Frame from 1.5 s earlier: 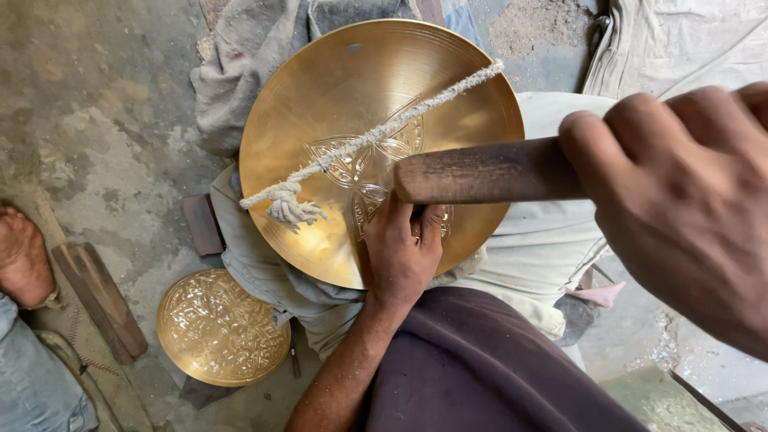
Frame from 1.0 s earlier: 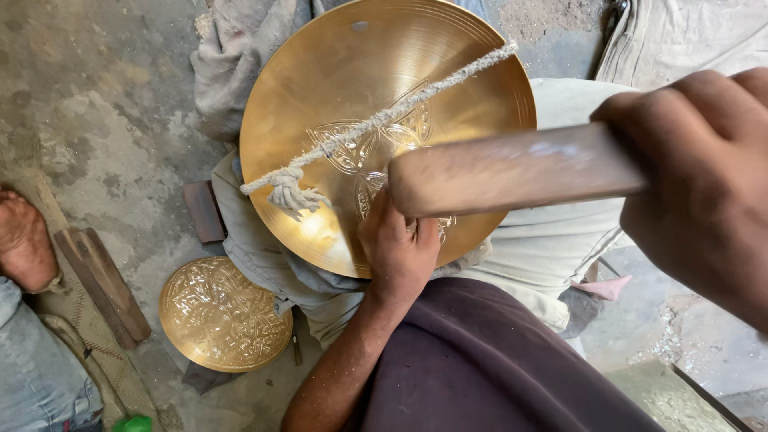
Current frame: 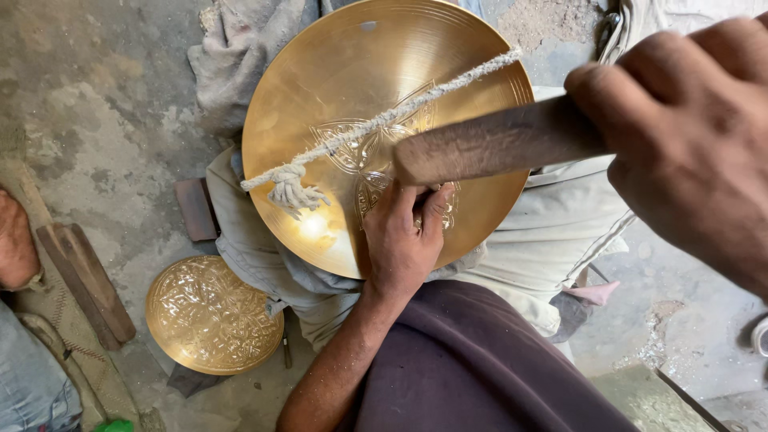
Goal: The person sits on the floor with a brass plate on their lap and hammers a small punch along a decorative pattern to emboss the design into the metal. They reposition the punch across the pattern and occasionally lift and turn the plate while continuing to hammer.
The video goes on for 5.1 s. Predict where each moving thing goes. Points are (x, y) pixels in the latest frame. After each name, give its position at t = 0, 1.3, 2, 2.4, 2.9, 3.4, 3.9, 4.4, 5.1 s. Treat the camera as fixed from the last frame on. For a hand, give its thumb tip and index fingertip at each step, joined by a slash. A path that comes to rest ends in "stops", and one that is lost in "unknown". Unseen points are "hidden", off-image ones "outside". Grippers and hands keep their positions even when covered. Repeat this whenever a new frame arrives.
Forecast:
wooden mallet stick: (570, 128) (589, 124) (605, 191) (598, 184) (641, 105) (586, 85) (571, 77) (587, 78) (657, 82)
small metal punch: (422, 192) (425, 186) (368, 201) (412, 157) (417, 158) (408, 155) (409, 157) (409, 163) (412, 172)
left hand: (450, 189)/(433, 185) (447, 188)/(435, 183) (388, 210)/(371, 188) (431, 166)/(417, 162) (435, 165)/(417, 162) (435, 167)/(419, 169) (437, 168)/(421, 167) (436, 173)/(420, 169) (436, 175)/(421, 170)
right hand: (610, 135)/(587, 94) (618, 118)/(582, 79) (568, 208)/(582, 201) (565, 192)/(590, 188) (613, 115)/(569, 74) (602, 85)/(562, 42) (597, 84)/(567, 33) (605, 81)/(567, 30) (593, 95)/(551, 65)

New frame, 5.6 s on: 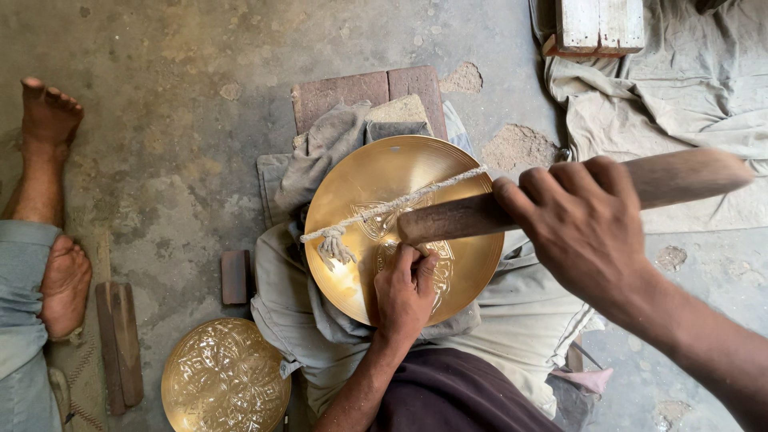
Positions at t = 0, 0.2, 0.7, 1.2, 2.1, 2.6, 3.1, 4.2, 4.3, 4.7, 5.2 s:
wooden mallet stick: (576, 198) (540, 203) (585, 210) (534, 221) (507, 195) (545, 196) (517, 175) (534, 194) (511, 183) (536, 199) (529, 202)
right hand: (535, 204)/(505, 182) (554, 213)/(510, 176) (545, 219)/(517, 193) (554, 219)/(516, 192) (544, 214)/(520, 182) (541, 195)/(519, 182) (529, 197)/(522, 174) (531, 177)/(514, 173) (534, 184)/(511, 156) (542, 189)/(521, 178) (526, 191)/(523, 185)

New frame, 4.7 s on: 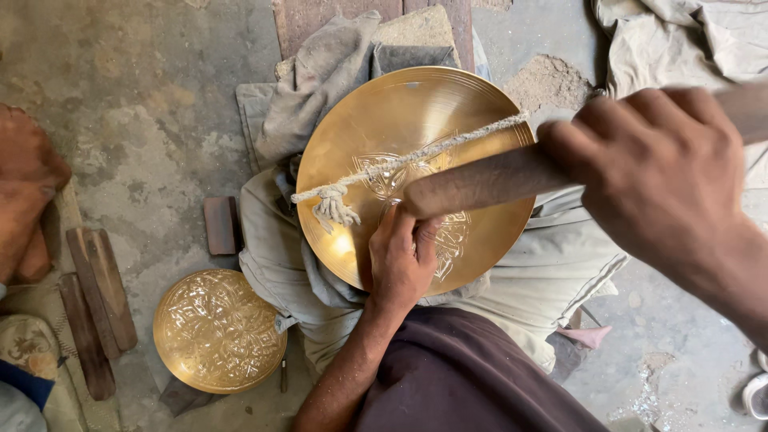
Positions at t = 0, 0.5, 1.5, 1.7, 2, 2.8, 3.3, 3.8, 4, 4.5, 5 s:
wooden mallet stick: (582, 157) (578, 163) (647, 173) (599, 239) (600, 235) (602, 246) (546, 276) (546, 164) (538, 146) (584, 164) (592, 171)
small metal punch: (419, 222) (423, 214) (303, 263) (275, 284) (307, 289) (311, 222) (464, 210) (299, 221) (269, 211) (289, 199) (321, 139)
large brass plate with partial pattern: (415, 181) (415, 181) (415, 181) (415, 181) (415, 181) (419, 181) (502, 140) (419, 181) (409, 178) (433, 180) (438, 183)
grey padding cloth: (317, 72) (317, 72) (317, 72) (317, 72) (317, 72) (317, 72) (317, 72) (317, 72) (317, 72) (320, 91) (318, 87)
left hand: (441, 214)/(429, 209) (436, 215)/(428, 209) (334, 259)/(311, 250) (303, 280)/(275, 269) (332, 292)/(311, 275) (329, 208)/(319, 215) (441, 199)/(429, 210) (315, 208)/(317, 221) (286, 201)/(283, 176) (301, 197)/(298, 174) (305, 183)/(306, 163)
right hand: (592, 145)/(568, 129) (575, 148)/(575, 140) (605, 227)/(650, 221) (569, 249)/(588, 244) (571, 251)/(585, 242) (569, 261)/(585, 252) (529, 321)/(553, 295) (523, 217)/(516, 184) (504, 197)/(507, 165) (518, 225)/(529, 196) (519, 235)/(531, 202)

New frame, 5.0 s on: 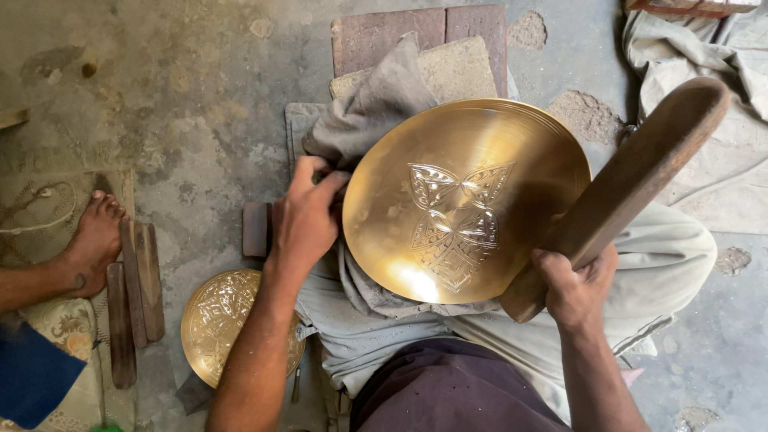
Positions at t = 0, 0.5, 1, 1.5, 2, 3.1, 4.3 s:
wooden mallet stick: (618, 198) (552, 154) (572, 212) (591, 207) (592, 216) (632, 194) (545, 188)
small metal punch: (363, 152) (418, 70) (301, 160) (303, 191) (313, 201) (442, 210) (430, 216)
large brass plate with partial pattern: (466, 202) (425, 196) (427, 194) (440, 188) stops
knotted white rope: hidden (462, 76) (426, 146) (443, 133) stops
grey padding cloth: (366, 106) (367, 99) (369, 88) stops
left hand: (343, 191)/(346, 173) (442, 102)/(448, 88) (315, 141)/(303, 147) (317, 186)/(314, 190) (325, 194)/(321, 195) (438, 227)/(439, 199) (435, 229)/(430, 200)
right hand: (543, 256)/(556, 226) (518, 232)/(524, 190) (504, 256)/(515, 236) (534, 267)/(541, 232) (548, 271)/(548, 224) (584, 272)/(609, 244) (604, 189)/(576, 160)

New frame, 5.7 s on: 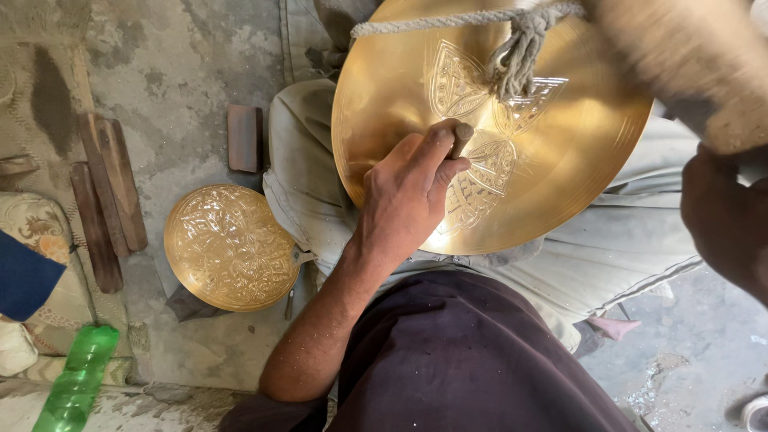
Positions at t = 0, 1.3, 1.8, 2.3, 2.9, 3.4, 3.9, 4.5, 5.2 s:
wooden mallet stick: (702, 72) (714, 142) (669, 132) (575, 137) (500, 143) (596, 134) (632, 170) (701, 107) (589, 134)
small metal punch: (458, 139) (489, 145) (471, 140) (424, 168) (430, 163) (435, 160) (458, 128) (460, 149) (440, 158)
left hand: (467, 160)/(460, 125) (471, 169)/(489, 135) (464, 169)/(470, 119) (446, 164)/(425, 157) (428, 186)/(415, 190) (455, 172)/(432, 162) (459, 155)/(465, 119) (454, 167)/(463, 133) (452, 169)/(438, 143)
right hand: (705, 127)/(689, 89) (647, 188)/(689, 153) (668, 158)/(686, 101) (667, 143)/(631, 88) (618, 143)/(572, 64) (688, 154)/(658, 100) (676, 210)/(679, 171) (666, 170)/(692, 101) (676, 137)/(634, 87)

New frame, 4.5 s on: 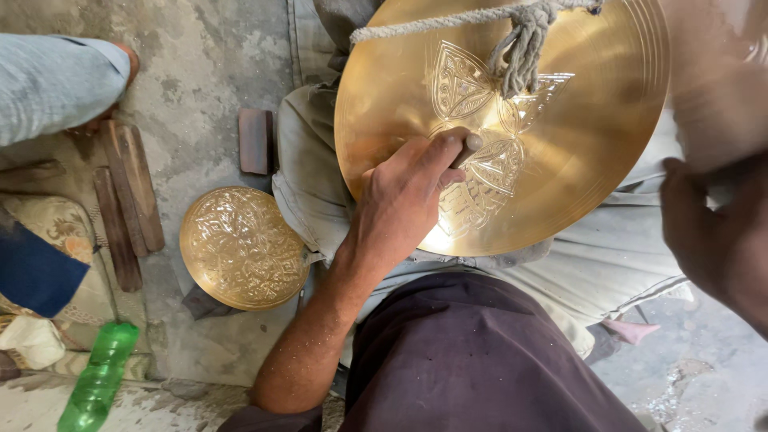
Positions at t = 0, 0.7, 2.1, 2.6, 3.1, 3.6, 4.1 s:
wooden mallet stick: (720, 102) (598, 133) (644, 73) (686, 71) (686, 159) (709, 129) (586, 163)
small metal punch: (466, 150) (446, 159) (444, 153) (447, 152) (467, 149) (474, 151) (461, 163)
left hand: (460, 168)/(468, 134) (458, 170)/(443, 144) (455, 172)/(442, 141) (454, 173)/(444, 143) (461, 174)/(468, 134) (457, 172)/(473, 136) (458, 178)/(462, 146)
right hand: (682, 168)/(710, 96) (691, 135)/(644, 83) (704, 150)/(651, 85) (690, 149)/(653, 94) (675, 240)/(708, 201) (645, 197)/(680, 156) (647, 178)/(664, 127)

